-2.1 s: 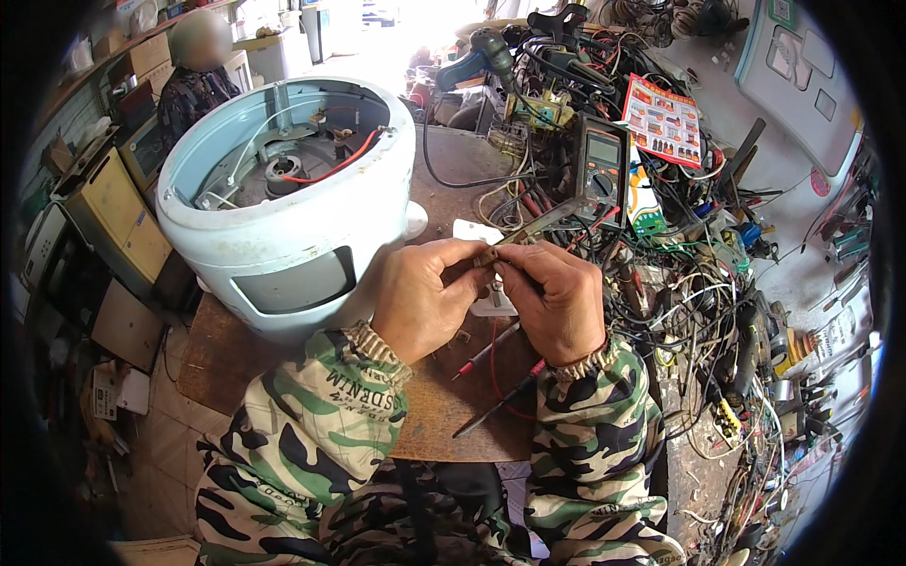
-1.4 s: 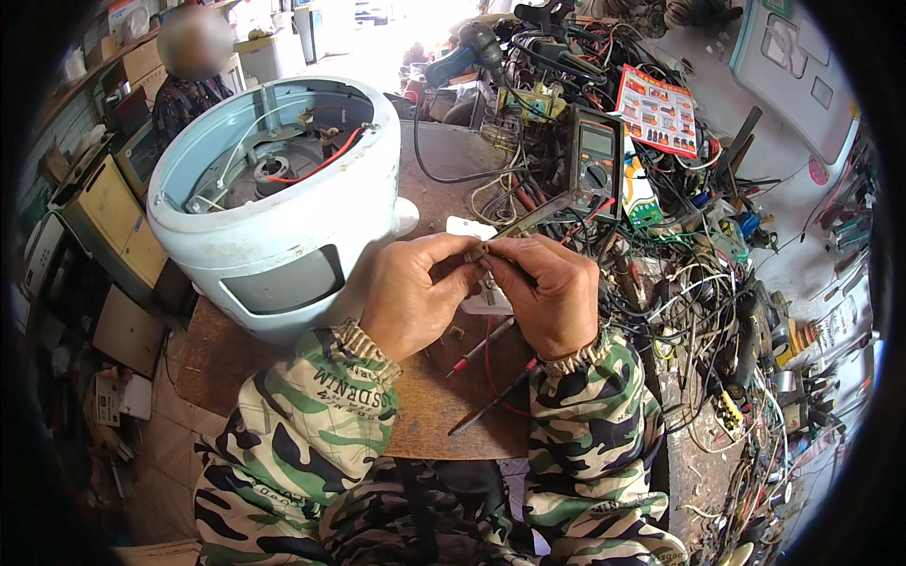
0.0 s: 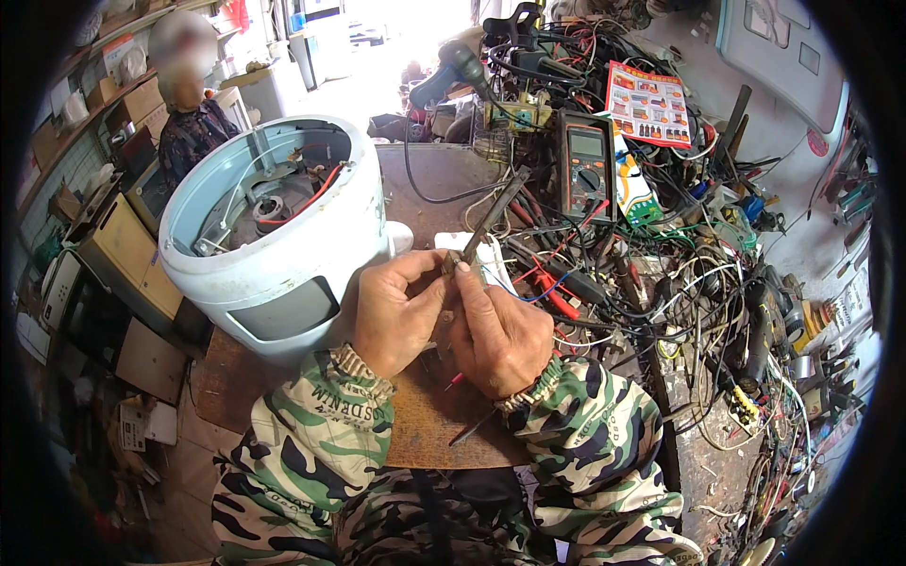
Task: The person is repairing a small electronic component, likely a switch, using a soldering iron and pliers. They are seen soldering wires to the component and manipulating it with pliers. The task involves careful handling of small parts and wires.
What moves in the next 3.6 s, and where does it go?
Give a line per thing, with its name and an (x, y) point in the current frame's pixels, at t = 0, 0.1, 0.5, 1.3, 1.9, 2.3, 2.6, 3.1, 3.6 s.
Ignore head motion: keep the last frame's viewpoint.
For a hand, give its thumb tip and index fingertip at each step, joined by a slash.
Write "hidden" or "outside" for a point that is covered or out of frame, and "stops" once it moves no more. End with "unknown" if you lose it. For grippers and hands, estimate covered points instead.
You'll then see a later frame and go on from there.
switch assembly with metal lever and white panel: (462, 262) (462, 263) (461, 262) (462, 262) (460, 260) (464, 261) (459, 257) (465, 259) (450, 241)
left hand: (454, 274)/(459, 259) (457, 276)/(462, 261) (456, 277)/(458, 260) (455, 277)/(461, 260) (451, 276)/(456, 257) (462, 278)/(462, 260) (455, 273)/(458, 254) (459, 272)/(462, 256) (444, 258)/(443, 236)
right hand: (471, 310)/(464, 265) (461, 321)/(447, 276) (459, 316)/(452, 275) (462, 312)/(459, 271) (462, 313)/(471, 261) (450, 330)/(450, 291) (514, 277)/(538, 247) (640, 262)/(644, 242) (597, 312)/(598, 307)

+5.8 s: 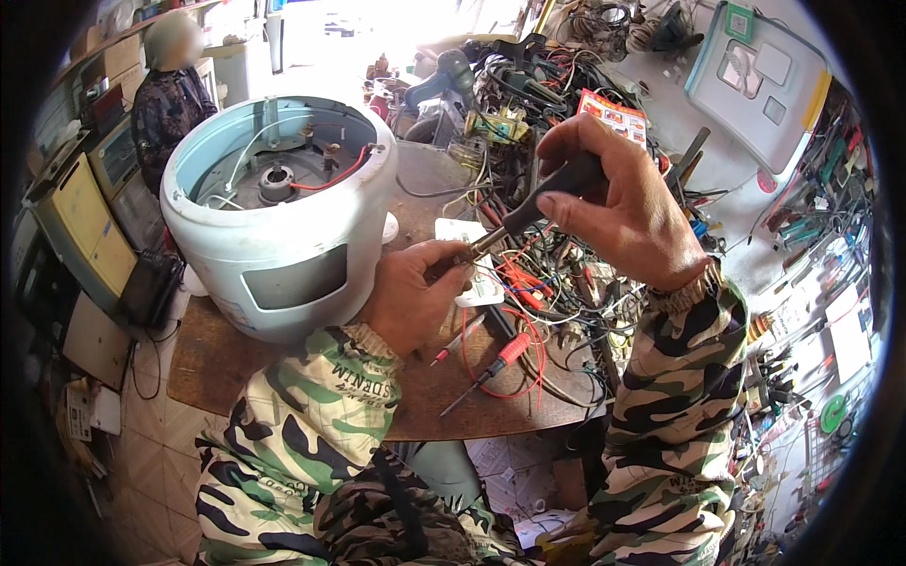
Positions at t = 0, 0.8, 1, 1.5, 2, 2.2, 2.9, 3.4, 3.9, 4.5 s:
black-handled nut driver: (541, 202) (530, 198) (539, 193) (536, 192) (539, 239) hidden hidden hidden hidden hidden
left hand: (459, 272)/(463, 252) (457, 271)/(459, 250) (464, 272)/(465, 251) (458, 268)/(460, 249) (459, 270)/(460, 253) (451, 275)/(449, 255) (460, 296)/(461, 267) stops
right hand: (537, 189)/(546, 164) (526, 185)/(551, 153) (531, 194)/(540, 155) (545, 187)/(547, 146) (548, 242)/(556, 237) (504, 263)/(504, 253) (475, 282)/(476, 279) stops

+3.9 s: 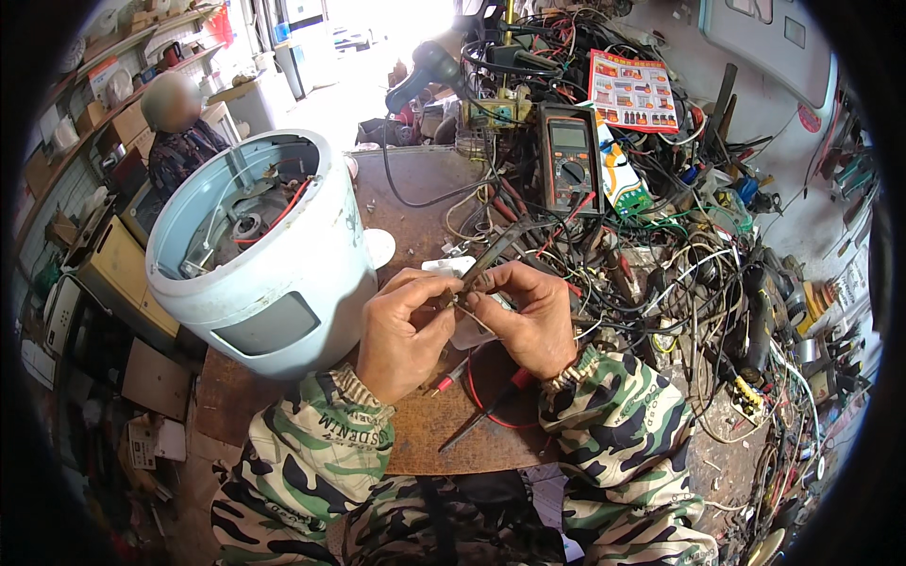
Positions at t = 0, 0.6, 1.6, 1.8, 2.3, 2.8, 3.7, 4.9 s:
right hand: (472, 299)/(474, 293) (475, 298)/(476, 294) (493, 279)/(485, 282) (489, 277)/(483, 280) (472, 304)/(474, 274) (473, 303)/(478, 279) (475, 301)/(480, 280) (483, 299)/(481, 280)

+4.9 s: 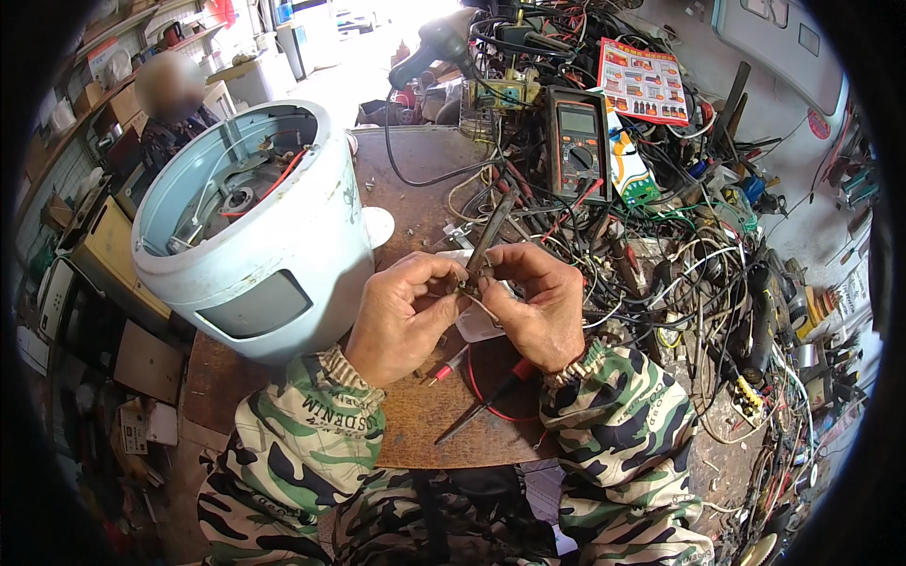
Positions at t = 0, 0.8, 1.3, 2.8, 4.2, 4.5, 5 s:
right hand: (485, 283)/(484, 264) (502, 256)/(491, 228) (501, 256)/(488, 239) (481, 298)/(469, 258) (532, 237)/(508, 246) (511, 260)/(500, 241) (474, 292)/(472, 278)

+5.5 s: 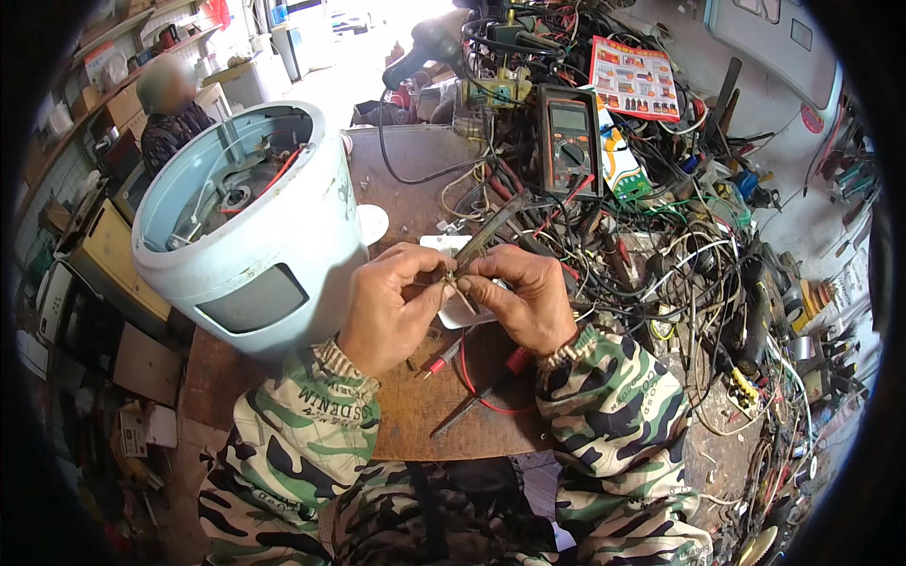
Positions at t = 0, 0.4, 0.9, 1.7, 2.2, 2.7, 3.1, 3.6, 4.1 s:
switch assembly with metal lever and white panel: (456, 269) (439, 252) (430, 240) (428, 253) (430, 260) (433, 262) (422, 260) stops
black-handled nut driver: hidden (528, 252) (532, 244) (574, 225) (541, 239) (538, 249) (525, 255) (520, 256) (524, 249)
left hand: (448, 283)/(451, 263) (439, 264)/(436, 237) (431, 259)/(427, 237) (425, 270)/(423, 234) (430, 275)/(431, 241) (430, 277)/(431, 245) (419, 279)/(422, 250) (414, 278)/(414, 267) (406, 274)/(408, 270)
right hand: (469, 286)/(471, 278) (558, 271)/(560, 263) (543, 264)/(565, 257) (620, 219)/(636, 187) (565, 242)/(583, 206) (555, 251)/(577, 221) (548, 243)/(569, 251) (542, 249)/(560, 256) (548, 237)/(555, 246)

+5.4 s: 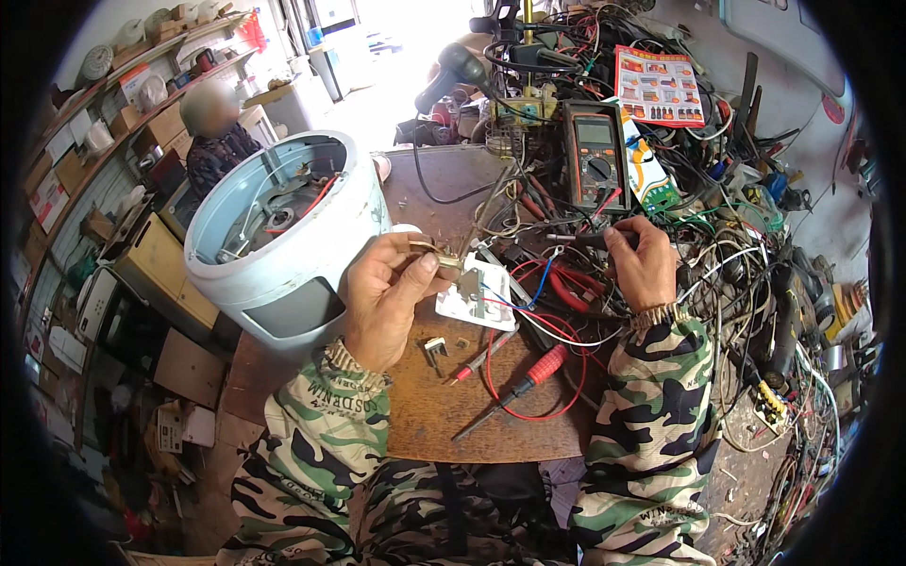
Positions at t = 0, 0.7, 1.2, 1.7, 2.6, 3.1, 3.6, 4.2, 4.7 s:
switch assembly with metal lever and white panel: (459, 269) (467, 278) (480, 282) (486, 271) (493, 271) (485, 276) stops
black-handled nut driver: (597, 239) (590, 256) (581, 276) stops
left hand: (431, 258)/(432, 240) (439, 261)/(444, 256) (450, 264)/(455, 262) (465, 276)/(469, 244) (492, 316)/(475, 239) (511, 331)/(464, 228) (503, 330)/(464, 229) (496, 325)/(461, 230) (491, 325)/(465, 234)
right hand: (611, 231)/(617, 233) (530, 273)/(529, 271) (487, 292)/(486, 308) (497, 280)/(490, 292) (503, 277)/(493, 281) (503, 281)/(488, 288) (500, 279)/(489, 288) (495, 278)/(489, 284) (497, 278)/(492, 270)

